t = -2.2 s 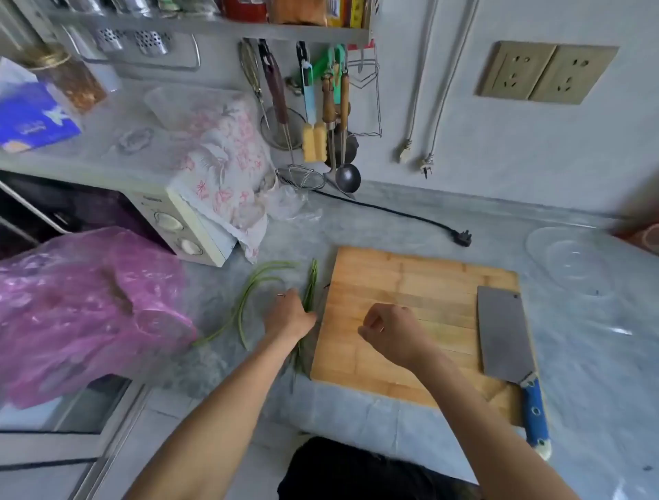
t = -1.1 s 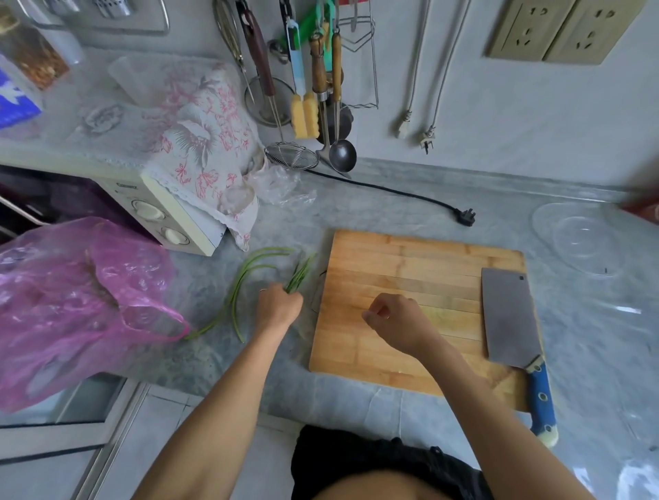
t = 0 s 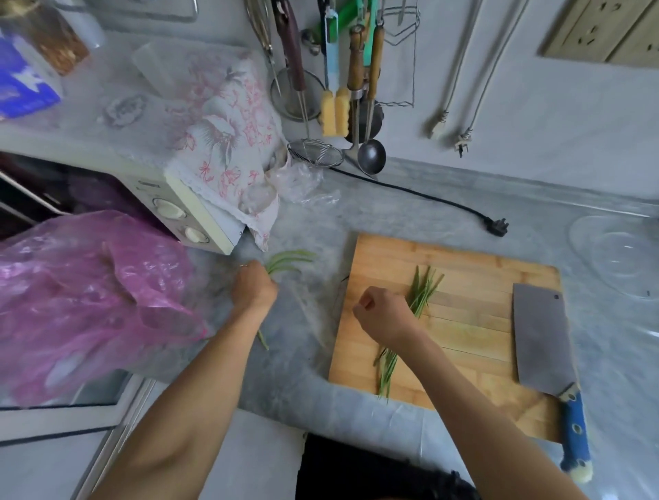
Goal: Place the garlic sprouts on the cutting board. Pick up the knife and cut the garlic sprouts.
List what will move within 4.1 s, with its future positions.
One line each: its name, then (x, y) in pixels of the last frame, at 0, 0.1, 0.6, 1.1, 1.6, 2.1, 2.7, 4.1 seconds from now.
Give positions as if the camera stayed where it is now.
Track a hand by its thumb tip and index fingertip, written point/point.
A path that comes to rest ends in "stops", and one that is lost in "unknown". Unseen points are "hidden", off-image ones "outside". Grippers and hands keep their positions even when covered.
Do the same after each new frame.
bunch of straight dark green garlic sprouts: (394, 350) (394, 350) (394, 350) (401, 332) (447, 355) (474, 375) (484, 358) (434, 340)
bunch of curved light green garlic sprouts: (270, 268) (273, 267) (279, 281) (294, 286) (376, 312) (401, 301) (413, 317) (413, 317)
cleaver with blue handle: (547, 356) (547, 356) (547, 356) (547, 356) (547, 356) (547, 356) (546, 326) (562, 347)
left hand: (269, 281)/(259, 276) (270, 282)/(260, 272) (277, 293)/(272, 292) (295, 295)/(294, 303) (377, 287)/(389, 281) (396, 304)/(388, 290) (468, 329)/(462, 319) (490, 340)/(493, 336)
right hand: (357, 304)/(360, 308) (357, 302)/(359, 307) (386, 303)/(387, 311) (407, 299)/(433, 303) (462, 319)/(461, 312) (487, 337)/(484, 328) (531, 354)/(537, 349) (593, 399)/(587, 403)

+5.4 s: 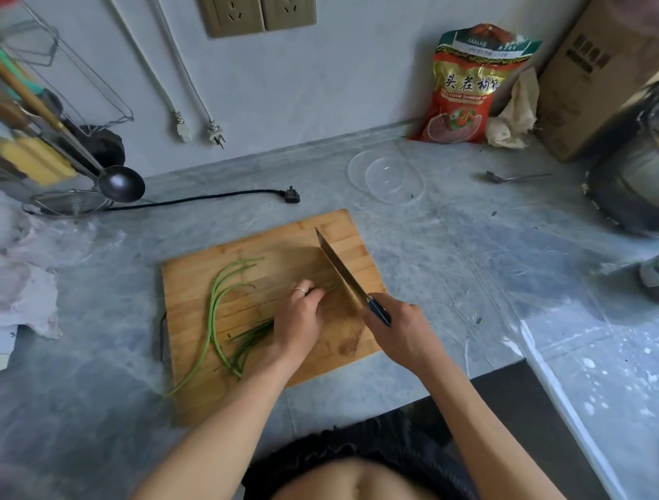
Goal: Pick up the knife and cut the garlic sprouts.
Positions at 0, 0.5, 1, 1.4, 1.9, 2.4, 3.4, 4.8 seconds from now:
bunch of straight dark green garlic sprouts: (266, 329) (259, 338) (228, 327) (245, 337) (249, 340) (265, 335) (271, 332) (266, 335)
cleaver with blue handle: (348, 276) (345, 274) (350, 274) (353, 272) (364, 274) (345, 280) (343, 279) (337, 284)
left hand: (310, 307)/(322, 295) (304, 296)/(312, 295) (270, 278)/(275, 269) (310, 302)/(313, 291) (313, 303)/(311, 291) (316, 302)/(321, 296) (323, 294)/(326, 289) (319, 303)/(326, 292)
right hand: (366, 308)/(372, 319) (361, 306)/(365, 314) (363, 300)/(367, 313) (367, 300)/(374, 315) (379, 304)/(384, 318) (370, 314)/(380, 327) (369, 315)/(369, 318) (366, 305)/(382, 334)

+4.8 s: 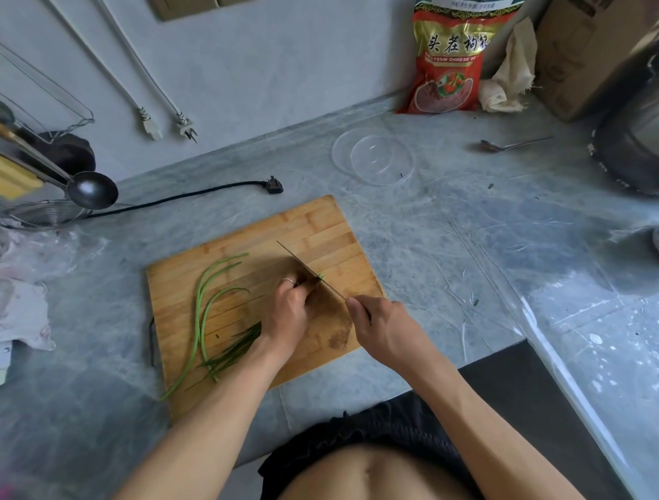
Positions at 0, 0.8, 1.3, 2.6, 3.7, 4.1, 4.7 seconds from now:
cleaver with blue handle: (318, 277) (322, 281) (308, 273) (315, 284) (317, 281) (314, 268) (314, 293)
right hand: (349, 298)/(367, 328) (353, 305)/(368, 333) (336, 297)/(341, 320) (345, 303)/(362, 335) (345, 306)/(357, 333) (340, 284)/(353, 312) (346, 311)/(362, 345)

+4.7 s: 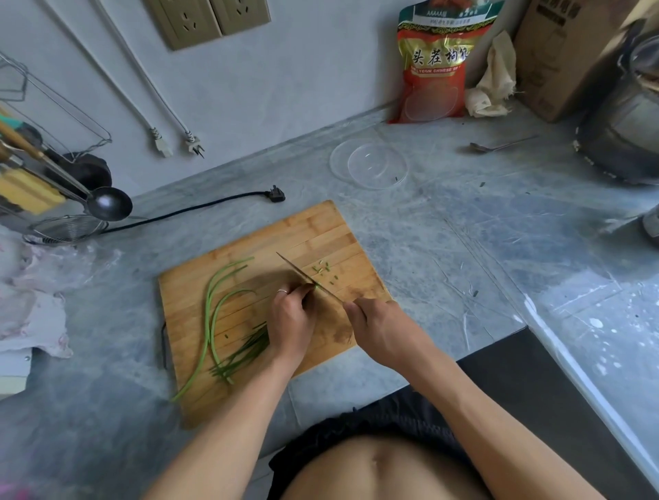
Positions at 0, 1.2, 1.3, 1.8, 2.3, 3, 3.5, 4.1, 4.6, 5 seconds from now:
cleaver with blue handle: (316, 283) (320, 286) (307, 280) (307, 265) (315, 283) (315, 293) (309, 288) (307, 282) (283, 261) (283, 267)
right hand: (347, 300)/(364, 331) (350, 307)/(362, 331) (339, 302)/(348, 324) (332, 281)/(340, 309) (345, 300)/(361, 330) (345, 315)/(360, 341) (337, 311)/(351, 334) (334, 302)/(345, 328) (307, 282)/(313, 305) (306, 290)/(315, 311)

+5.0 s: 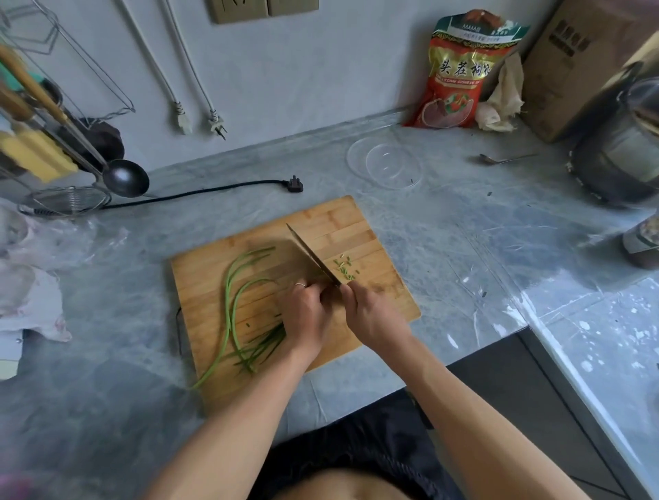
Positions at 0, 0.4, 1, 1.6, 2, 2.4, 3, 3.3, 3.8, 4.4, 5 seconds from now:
bunch of straight dark green garlic sprouts: (276, 334) (277, 334) (266, 325) (269, 326) (270, 327) (269, 329) (266, 335) (263, 337) stops
cleaver with blue handle: (318, 259) (321, 242) (335, 271) (331, 276) (327, 269) (326, 252) (339, 273) (331, 277) (333, 279) (328, 281) (327, 289)
left hand: (328, 289)/(333, 290) (323, 288)/(333, 285) (320, 293)/(324, 289) (321, 294)/(324, 297) (322, 292)/(325, 294) (320, 296)/(325, 291) (319, 299)/(320, 292) (313, 299)/(317, 293) (311, 300)/(316, 296) (307, 305)/(313, 301) (310, 302)/(315, 293)
right hand: (342, 283)/(347, 304) (342, 256)/(341, 282) (361, 285)/(369, 314) (355, 291)/(362, 322) (351, 285)/(354, 311) (348, 266)/(352, 293) (365, 295)/(377, 323) (357, 306)/(365, 318) (361, 305)/(368, 331) (356, 308)/(353, 325) (358, 314)/(370, 338)

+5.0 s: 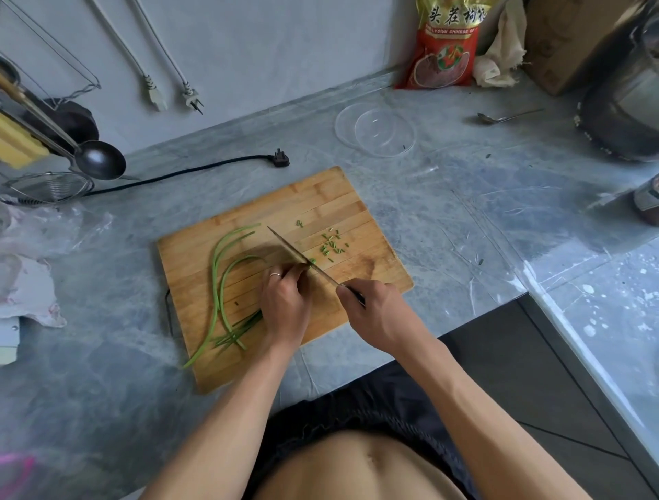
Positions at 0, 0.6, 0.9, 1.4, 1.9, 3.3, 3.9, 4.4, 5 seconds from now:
cleaver with blue handle: (309, 262) (305, 266) (305, 265) (305, 264) (296, 256) (303, 248) (319, 246) (303, 266) (306, 272)
right hand: (341, 286)/(355, 310) (339, 288)/(356, 315) (338, 288)/(357, 313) (340, 289)/(360, 311) (330, 283)/(345, 306) (333, 269)/(339, 290) (349, 265)/(352, 288) (332, 291)/(346, 316) (334, 301)/(345, 321)

